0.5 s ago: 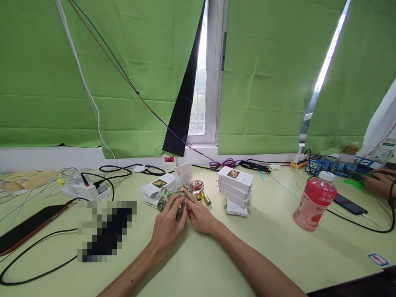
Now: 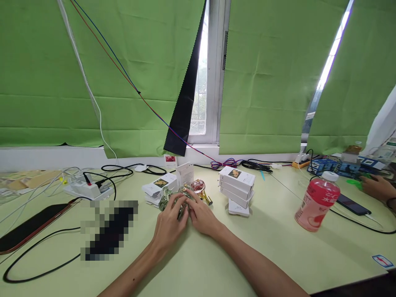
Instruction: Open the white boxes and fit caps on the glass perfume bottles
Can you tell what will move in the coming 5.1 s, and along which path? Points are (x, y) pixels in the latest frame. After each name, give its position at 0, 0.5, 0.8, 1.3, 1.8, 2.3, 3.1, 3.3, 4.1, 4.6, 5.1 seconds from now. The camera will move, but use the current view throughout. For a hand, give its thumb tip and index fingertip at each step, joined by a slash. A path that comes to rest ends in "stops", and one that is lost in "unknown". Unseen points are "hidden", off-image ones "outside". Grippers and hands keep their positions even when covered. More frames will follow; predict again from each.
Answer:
clear glass perfume bottle: (186, 191) (187, 192) (187, 192) (190, 194) (192, 200) (197, 201) (198, 202) stops
left hand: (185, 206)/(188, 200) (185, 206)/(188, 200) (184, 206)/(188, 200) (184, 206)/(188, 198) (183, 207)/(187, 198) (184, 206)/(188, 199) (192, 220)/(191, 226) (192, 221)/(189, 229) (193, 220)/(196, 216) (197, 223)/(200, 212) (188, 225)/(194, 229)
right hand: (193, 210)/(181, 197) (194, 210)/(181, 197) (194, 210)/(181, 198) (194, 206)/(184, 200) (201, 205)/(195, 206) (197, 202)/(195, 191) (202, 201)/(199, 196) stops

